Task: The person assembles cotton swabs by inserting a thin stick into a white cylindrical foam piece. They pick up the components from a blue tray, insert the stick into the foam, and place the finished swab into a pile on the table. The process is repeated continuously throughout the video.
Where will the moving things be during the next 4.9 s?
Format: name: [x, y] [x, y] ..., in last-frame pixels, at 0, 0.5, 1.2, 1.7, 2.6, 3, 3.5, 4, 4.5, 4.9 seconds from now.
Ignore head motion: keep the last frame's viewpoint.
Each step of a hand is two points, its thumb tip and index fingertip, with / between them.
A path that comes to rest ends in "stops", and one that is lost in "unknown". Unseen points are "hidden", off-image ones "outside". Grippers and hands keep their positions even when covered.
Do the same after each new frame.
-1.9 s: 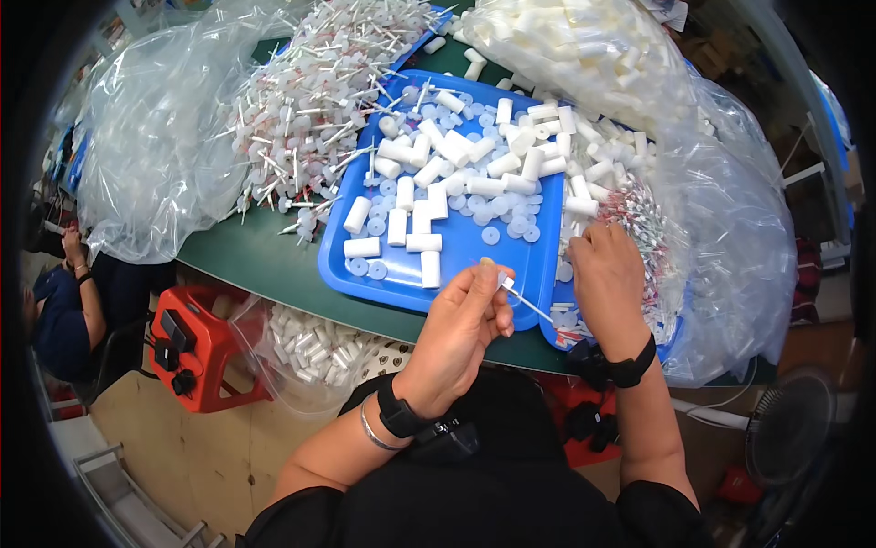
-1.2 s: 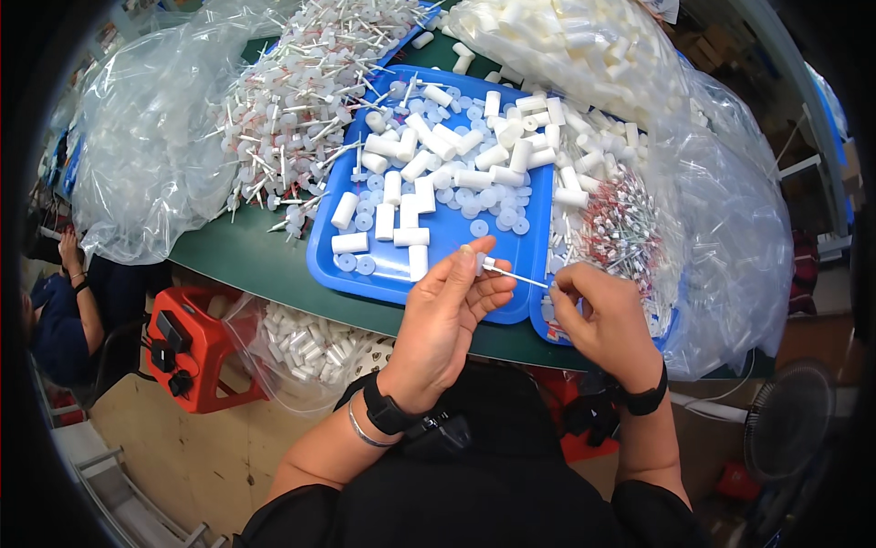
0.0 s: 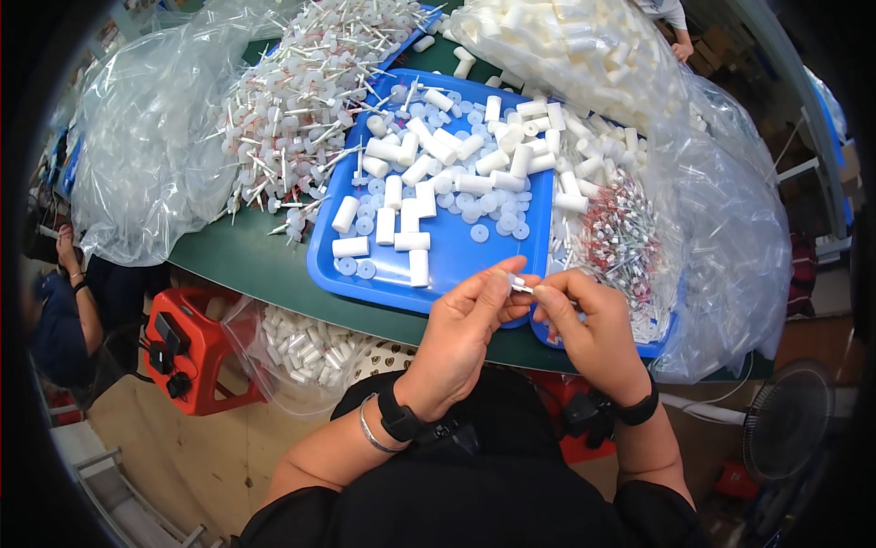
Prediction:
thin white stick with translucent disc: [524, 288] [514, 285] [69, 261] [389, 242] [535, 293] [525, 301] hidden hidden hidden hidden
small white sleeve tube: [532, 290] [528, 294] [77, 251] [413, 255] hidden hidden hidden hidden hidden hidden
white cylinder: [571, 203] [579, 208] [589, 215] [567, 283] [545, 310] [518, 332] [511, 317] [506, 310] [519, 315] [508, 320]
left hand: [497, 274]/[520, 264] [483, 268]/[507, 259] [48, 323]/[48, 263] [332, 233]/[374, 209] [524, 287]/[537, 276] [521, 285]/[540, 286] [524, 303]/[530, 268] [517, 299]/[526, 268] [524, 315]/[525, 271] [508, 331]/[509, 292]
right hand: [541, 296]/[539, 298] [579, 218]/[578, 198] [602, 222]/[597, 199] [553, 282]/[561, 261] [547, 295]/[548, 297] [542, 312]/[537, 299] [533, 318]/[530, 298] [541, 328]/[529, 289] [537, 332]/[536, 294] [521, 336]/[521, 308]

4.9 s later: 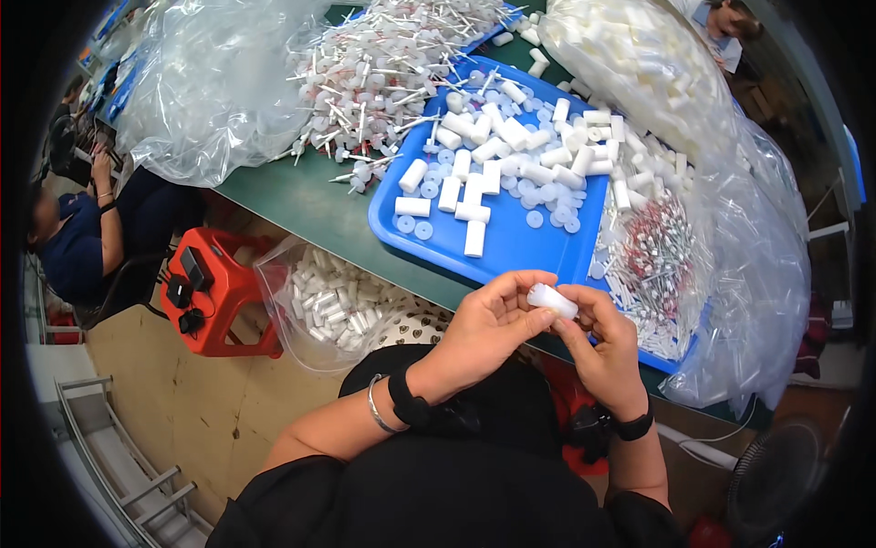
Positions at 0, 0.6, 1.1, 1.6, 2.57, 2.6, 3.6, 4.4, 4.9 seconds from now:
white cylinder: [553, 300] [511, 315] [495, 322] [515, 318] [531, 299] [533, 300] [538, 296] [547, 336] [553, 313]
left hand: [549, 314]/[553, 278] [515, 304]/[527, 299] [504, 308]/[506, 305] [522, 308]/[528, 308] [539, 285]/[547, 293] [542, 286]/[549, 293] [552, 294]/[553, 286] [554, 321]/[579, 307] [550, 287]/[584, 280]
right hand: [557, 322]/[562, 295] [520, 344]/[520, 303] [699, 327]/[705, 311] [688, 318]/[691, 314] [708, 312]/[713, 296] [711, 311]/[715, 293] [569, 325]/[572, 302] [540, 346]/[548, 319] [556, 323]/[554, 303]

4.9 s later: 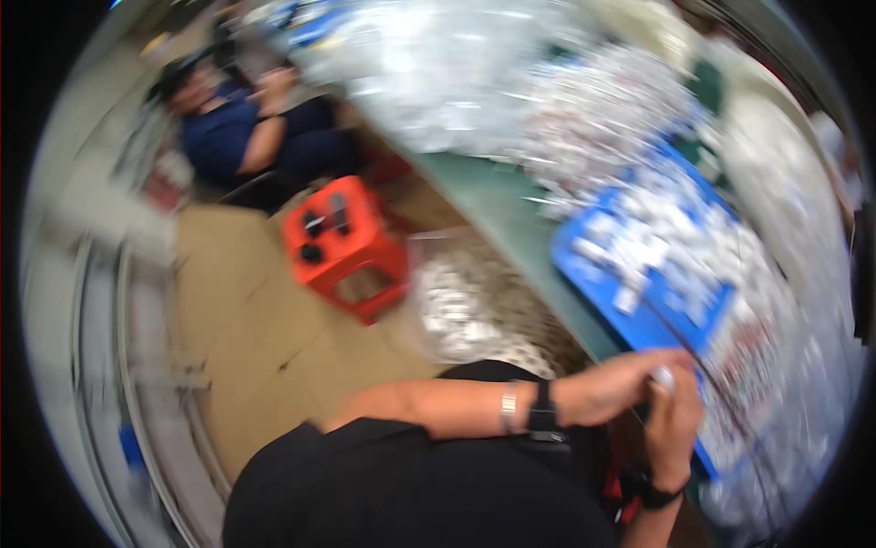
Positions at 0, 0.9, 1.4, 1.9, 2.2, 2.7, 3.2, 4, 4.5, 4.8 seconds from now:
white cylinder: [662, 378] [649, 368] [658, 364] [649, 382] [652, 383] [646, 378] [537, 330] hidden hidden hidden
translucent plastic disc: hidden hidden hidden hidden hidden hidden hidden hidden [711, 354] [689, 380]
left hand: [672, 354]/[693, 362] [654, 339]/[681, 354] [655, 336]/[676, 345] [660, 335]/[680, 360] [655, 342]/[679, 362] [652, 345]/[677, 368] [531, 284]/[537, 317] [695, 369]/[704, 361] [706, 364]/[726, 348] [684, 371]/[695, 372]
right hand: [661, 388]/[667, 371] [643, 374]/[660, 358] [649, 369]/[659, 357] [665, 372]/[632, 382] [672, 371]/[638, 388] [662, 371]/[633, 389] [591, 397]/[604, 375] [712, 416]/[715, 412] [743, 413]/[745, 409] [732, 412]/[736, 401]

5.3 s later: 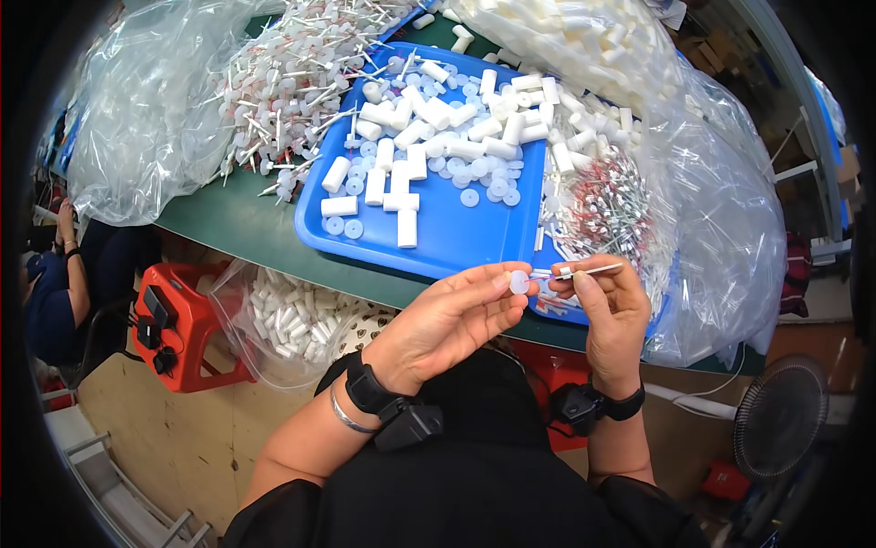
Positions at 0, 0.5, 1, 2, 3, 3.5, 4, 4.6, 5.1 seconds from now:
translucent plastic disc: [519, 282] [528, 287] [526, 283] [514, 286] [502, 274] [515, 256] [478, 249] [516, 274] [498, 267]
thin white stick with red tip: [586, 271] [572, 323] [554, 292] [543, 299] [526, 293] [536, 273] [506, 265] [533, 285] [513, 287]
small white sleeve tube: hidden hidden hidden hidden hidden [570, 258] [541, 275] [538, 289] [519, 295]
left hand: [503, 276]/[526, 269] [513, 281]/[532, 275] [515, 279]/[534, 276] [503, 280]/[518, 276] [490, 266]/[506, 269] [505, 251]/[526, 247] [462, 244]/[485, 237] [503, 274]/[517, 260] [478, 257]/[499, 251]
right hand: [582, 276]/[577, 264] [558, 317]/[563, 307] [573, 298]/[575, 285] [535, 303]/[537, 292] [588, 273]/[588, 275] [591, 281]/[590, 275] [559, 283]/[552, 273] [546, 278]/[532, 274] [578, 157]/[581, 151]

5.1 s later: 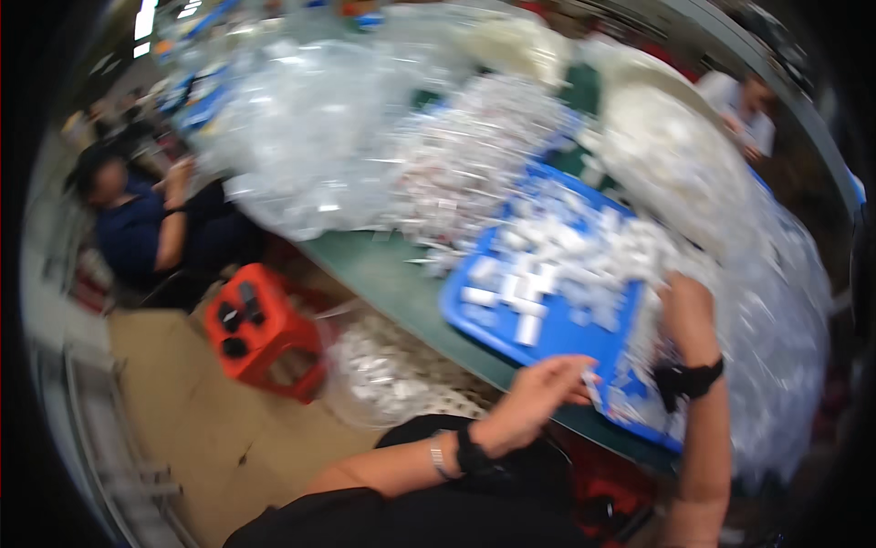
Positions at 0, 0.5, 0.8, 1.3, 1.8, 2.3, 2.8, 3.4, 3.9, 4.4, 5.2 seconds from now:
translucent plastic disc: [589, 375] [596, 369] [589, 370] [608, 359] [603, 366] [598, 373] [592, 391] hidden hidden hidden hidden
thin white stick with red tip: [595, 393] [603, 388] [597, 389] [612, 380] [612, 401] [609, 393] hidden hidden hidden hidden hidden
small white sleeve tube: [598, 400] [606, 393] [599, 395] [614, 387] [612, 408] [613, 399] hidden hidden hidden hidden hidden
white cylinder: hidden hidden hidden [652, 332] [629, 375] [624, 408] [598, 408] [590, 411] [599, 395] [589, 412] [580, 394]
left hand: [577, 365]/[591, 363] [590, 359]/[606, 360] [583, 360]/[599, 362] [601, 355]/[616, 353] [609, 376]/[623, 368] [590, 368]/[603, 366] [588, 395]/[599, 380] [598, 396]/[599, 402] [600, 379]/[606, 388] [600, 421]/[620, 395] [577, 369]/[606, 372]
right hand: [666, 295]/[669, 291] [664, 303]/[676, 277] [660, 304]/[669, 297] [656, 342]/[655, 327] [630, 390]/[638, 378] [604, 398]/[612, 394] [606, 412]/[607, 405] [704, 402]/[708, 386] [619, 425]/[631, 400] [584, 423]/[592, 403] [568, 399]/[585, 381]

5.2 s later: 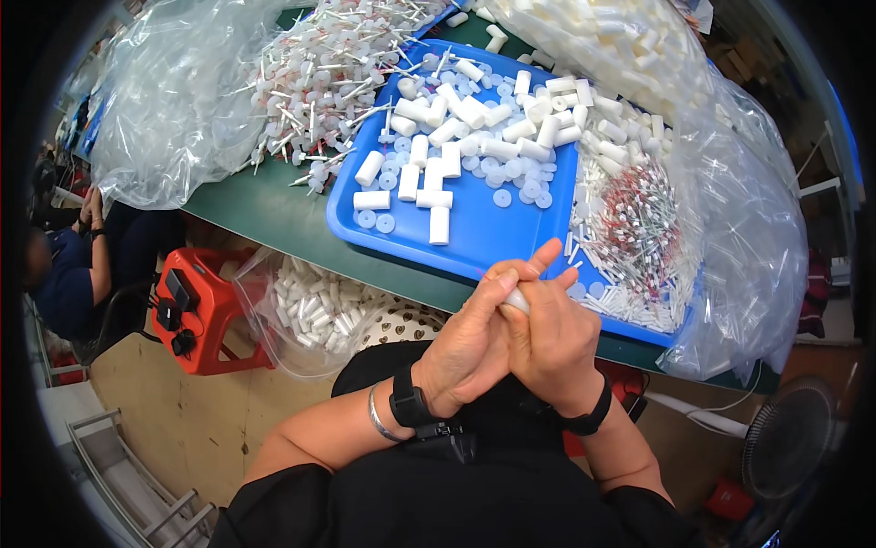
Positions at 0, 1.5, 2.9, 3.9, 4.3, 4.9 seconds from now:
translucent plastic disc: hidden hidden [525, 276] [543, 289] [548, 287] [520, 269]
thin white stick with red tip: hidden hidden [576, 288] [559, 302] [556, 294] [544, 293]
left hand: [505, 265]/[546, 262] [281, 278]/[293, 270] [513, 261]/[536, 265] [532, 282]/[547, 273] [541, 290]/[556, 284] [507, 262]/[527, 261]
right hand: [506, 304]/[521, 278] [588, 273]/[592, 266] [587, 295]/[595, 285] [574, 308]/[575, 296] [560, 301]/[552, 302] [591, 248]/[588, 248]

